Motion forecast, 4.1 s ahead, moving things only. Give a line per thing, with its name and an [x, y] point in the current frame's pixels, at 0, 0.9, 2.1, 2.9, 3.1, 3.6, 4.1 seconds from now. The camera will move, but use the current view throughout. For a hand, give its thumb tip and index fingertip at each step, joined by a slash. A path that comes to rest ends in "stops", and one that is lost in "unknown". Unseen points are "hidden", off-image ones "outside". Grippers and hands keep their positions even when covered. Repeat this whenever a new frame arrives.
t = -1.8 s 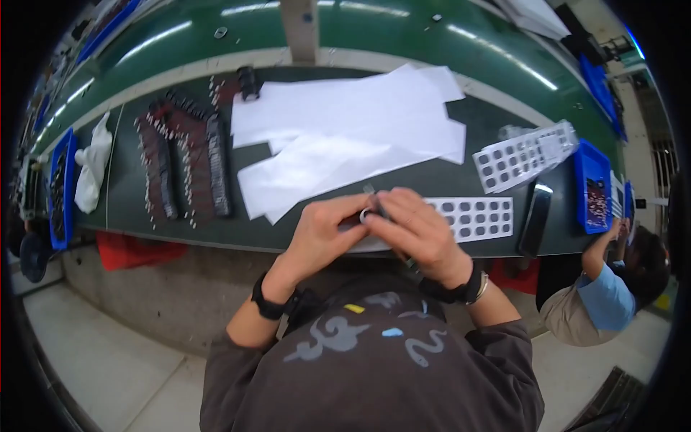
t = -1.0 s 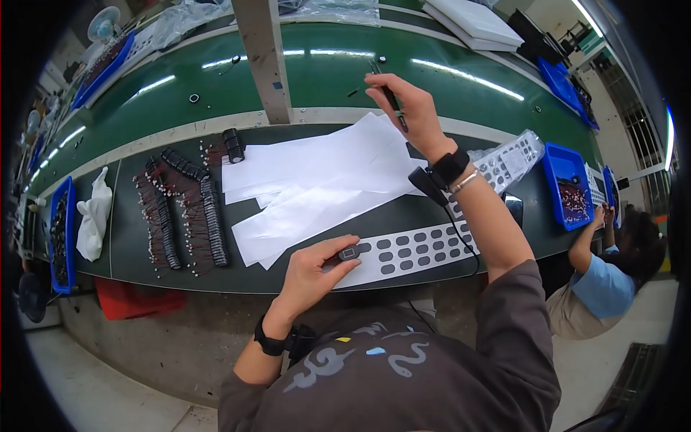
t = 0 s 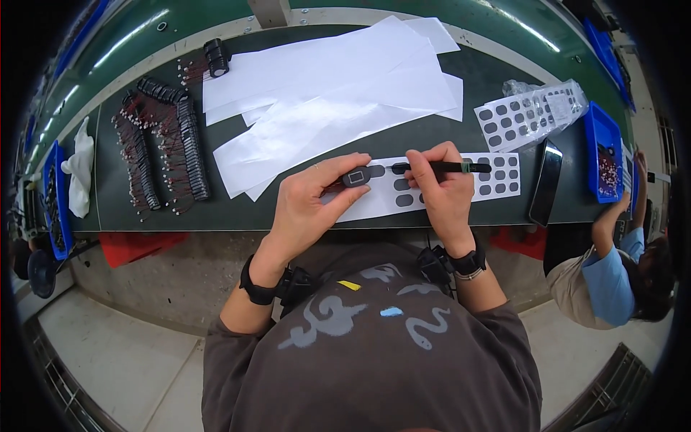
black tweezers: [441, 167] [446, 178] [423, 146] stops
right hand: [410, 158]/[418, 164] [420, 173]/[425, 176] [417, 128]/[406, 147] [416, 131]/[406, 149] [417, 131]/[406, 149] [422, 130]/[410, 149] [416, 133]/[409, 152]

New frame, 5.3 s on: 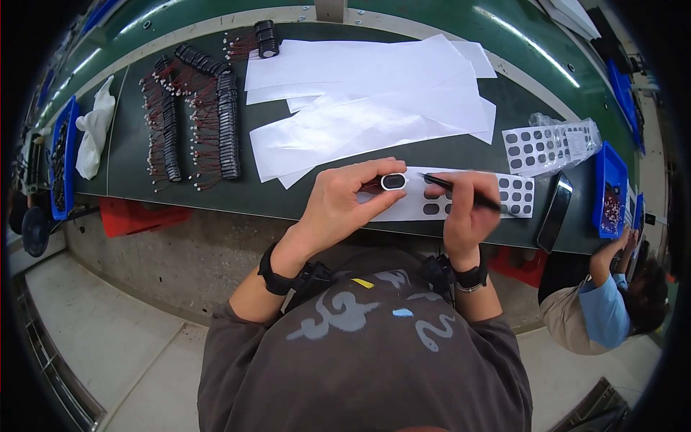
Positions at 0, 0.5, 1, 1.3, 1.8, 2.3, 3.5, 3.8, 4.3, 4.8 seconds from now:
black tweezers: [464, 192] [437, 186] [418, 181] [468, 89] [505, 109] [484, 205] [483, 186] [479, 179] stops
stack of small black wired speakers: [380, 183] [378, 176] [369, 190] [383, 180] [378, 184] [405, 189] stops
small oval speaker with white rim: [393, 181] [393, 175] [391, 187] [432, 82] outside hidden hidden hidden hidden hidden
white sheet of black oval stickers: [432, 197] [432, 197] [432, 197] [432, 197] [443, 195] [448, 192] [436, 187] stops
left hand: [397, 196]/[398, 167] [391, 191]/[393, 161] [386, 198]/[390, 169] [388, 193]/[390, 167] [380, 196]/[383, 169] [405, 197]/[412, 173] [416, 202]/[417, 181] stops
right hand: [460, 178]/[451, 176] [415, 201]/[410, 186] [409, 200]/[409, 187] [436, 100]/[443, 93] [507, 85]/[475, 86] [458, 195]/[459, 198] [482, 173]/[469, 184] [473, 167]/[461, 179] stops

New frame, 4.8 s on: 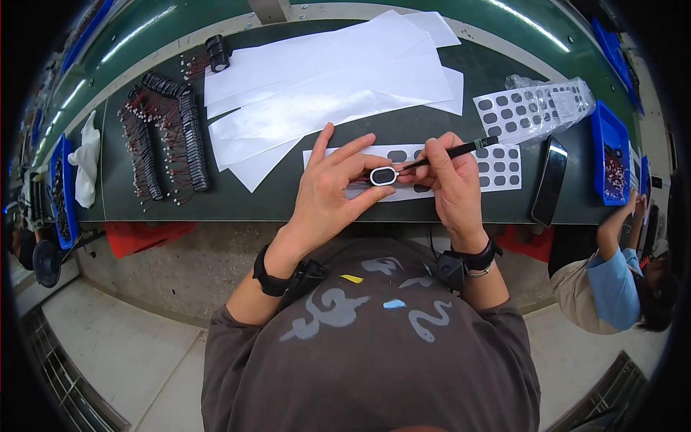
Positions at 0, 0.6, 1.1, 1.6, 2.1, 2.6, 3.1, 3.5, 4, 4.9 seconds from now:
black tweezers: [449, 153] [461, 172] [456, 166] [455, 163] [451, 165] [461, 165] [444, 187] [372, 202] [395, 197] [473, 165]
small oval speaker with white rim: [383, 176] [387, 177] [388, 175] [386, 175] [384, 179] [390, 178] [367, 174] hidden hidden outside
left hand: [389, 191]/[386, 169] [389, 192]/[388, 169] [389, 192]/[388, 167] [390, 191]/[386, 167] [389, 193]/[386, 169] [389, 193]/[393, 166] [360, 179]/[366, 158] [360, 178]/[359, 155] [359, 187]/[362, 163] [378, 188]/[380, 165]
right hand: [435, 142]/[429, 158] [449, 157]/[440, 167] [445, 153]/[435, 165] [442, 150]/[432, 163] [439, 152]/[430, 166] [440, 150]/[433, 162] [421, 178]/[422, 162] [365, 219]/[367, 199] [384, 192]/[382, 177] [463, 151]/[448, 144]

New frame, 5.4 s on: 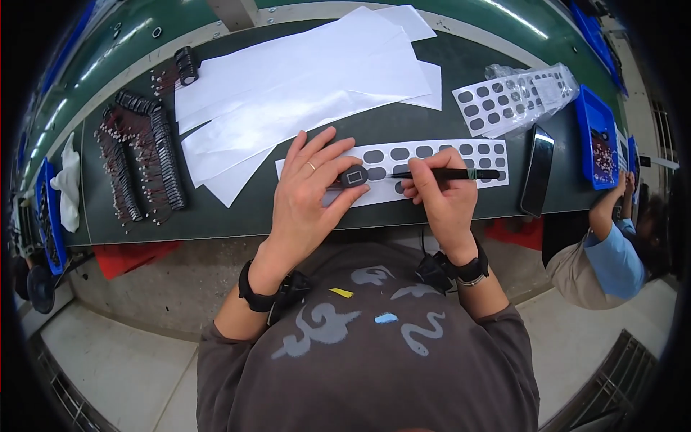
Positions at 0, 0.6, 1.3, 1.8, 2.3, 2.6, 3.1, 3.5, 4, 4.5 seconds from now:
black tweezers: [445, 174] [445, 168] [451, 175] [429, 145] [427, 144] [428, 144] [428, 146] [458, 154] [387, 196] outside
small oval speaker with white rim: hidden hidden hidden [362, 174] [360, 175] [359, 175] [359, 177] [359, 181] [354, 175] outside
right hand: [409, 166]/[414, 171] [412, 161]/[418, 165] [429, 162]/[430, 170] [419, 131]/[412, 149] [413, 130]/[410, 149] [411, 132]/[409, 150] [410, 133]/[409, 151] [445, 140]/[432, 148] [375, 195]/[361, 179] outside

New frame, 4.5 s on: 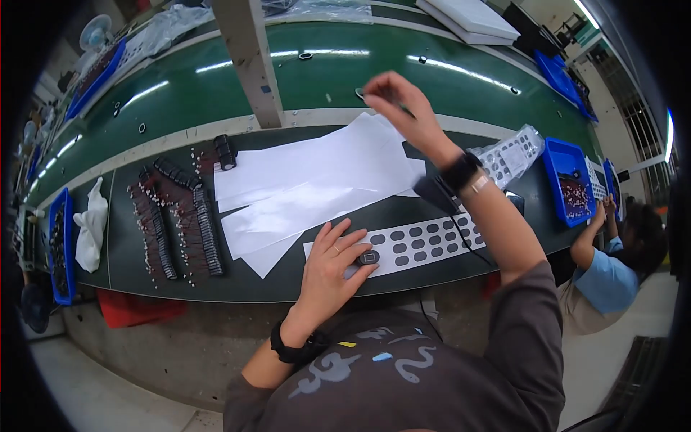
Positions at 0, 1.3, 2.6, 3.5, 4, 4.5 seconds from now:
black tweezers: [402, 108] [429, 230] [419, 228] [417, 224] [415, 225] hidden
right hand: [373, 101]/[372, 93] [403, 227]/[408, 231] [401, 222]/[401, 234] [399, 217]/[402, 230] [397, 217]/[401, 231] unknown

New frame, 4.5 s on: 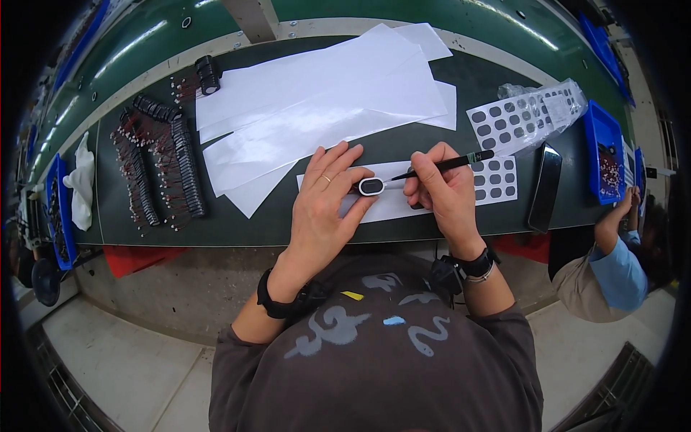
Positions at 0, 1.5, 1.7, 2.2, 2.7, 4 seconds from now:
black tweezers: hidden [436, 200] [404, 213] [412, 204] [420, 195] [410, 164]
stack of small black wired speakers: [360, 187] [363, 187] [360, 189] [353, 198] [381, 198] hidden
small oval speaker with white rim: [371, 187] [364, 190] [359, 193] [357, 192] [352, 186] [377, 180]
left hand: [367, 195]/[366, 175] [371, 196]/[371, 173] [369, 195]/[369, 173] [367, 193]/[366, 170] [356, 183]/[358, 171] [335, 158]/[331, 218]

